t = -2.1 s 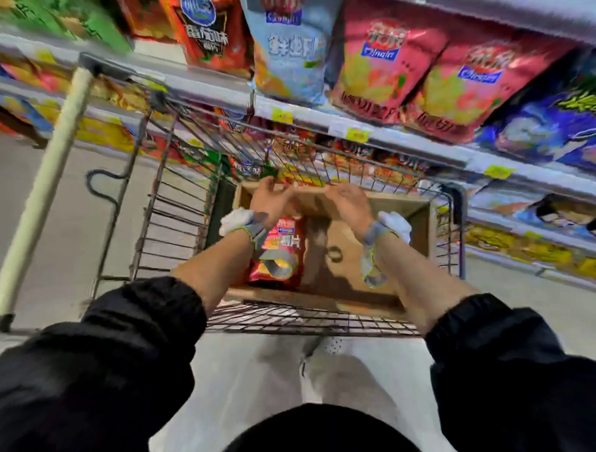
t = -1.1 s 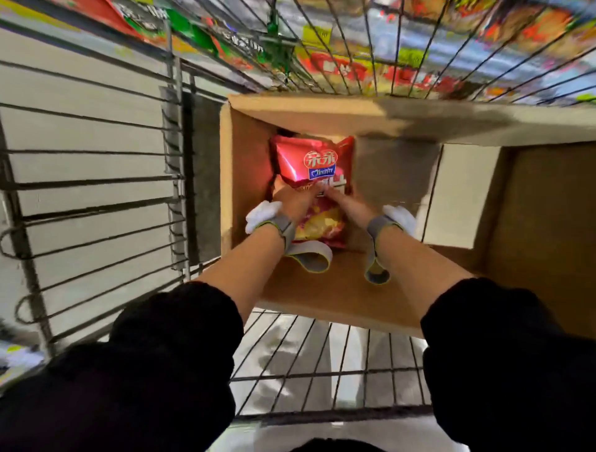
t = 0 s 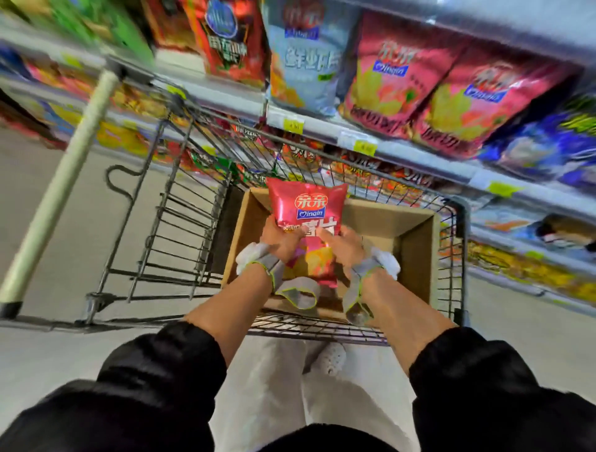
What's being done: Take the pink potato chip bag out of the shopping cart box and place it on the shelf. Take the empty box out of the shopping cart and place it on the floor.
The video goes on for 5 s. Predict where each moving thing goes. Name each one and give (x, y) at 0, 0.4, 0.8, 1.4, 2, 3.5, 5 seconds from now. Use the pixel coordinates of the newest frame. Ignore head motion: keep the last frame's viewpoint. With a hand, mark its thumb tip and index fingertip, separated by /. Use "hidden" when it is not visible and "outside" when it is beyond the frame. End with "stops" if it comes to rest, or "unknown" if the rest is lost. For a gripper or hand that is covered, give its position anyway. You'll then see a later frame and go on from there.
pink potato chip bag: (308, 229) (330, 141) outside outside outside outside outside
left hand: (311, 228)/(290, 220) (334, 142)/(305, 129) outside outside outside outside (262, 229)/(242, 213)
right hand: (317, 230)/(319, 229) (345, 143)/(348, 143) outside outside outside outside (414, 266)/(446, 241)

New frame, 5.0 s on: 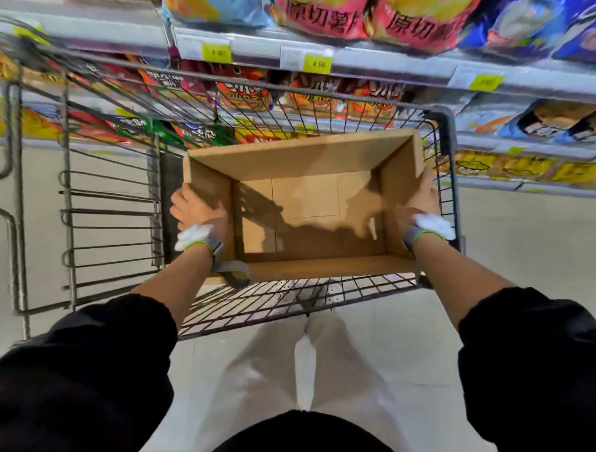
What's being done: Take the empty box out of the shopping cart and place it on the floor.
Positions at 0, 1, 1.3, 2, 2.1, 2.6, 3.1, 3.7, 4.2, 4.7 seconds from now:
open cardboard box: (305, 210) (305, 206) (308, 194) (412, 281) (439, 303) outside outside (573, 265) (496, 251) (458, 233)
left hand: (218, 201)/(188, 188) (175, 230)/(168, 215) (118, 235)/(102, 213) (77, 402)/(14, 352) (134, 425)/(91, 376) (580, 369)/(543, 320) outside (526, 254)/(503, 246) (452, 246)/(436, 236) (421, 231)/(409, 225)
right hand: (399, 202)/(430, 165) (440, 207)/(455, 194) (510, 216)/(519, 192) outside outside outside outside outside outside (537, 240)/(536, 235)

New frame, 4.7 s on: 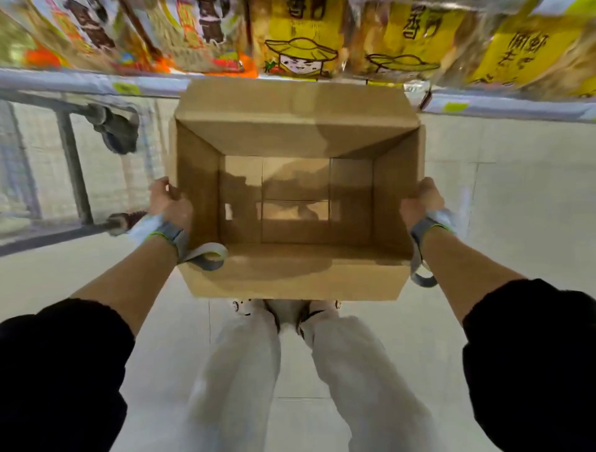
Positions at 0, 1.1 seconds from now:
left hand: (182, 192)/(169, 180) (205, 183)/(170, 166)
right hand: (410, 204)/(414, 193) (390, 191)/(409, 184)

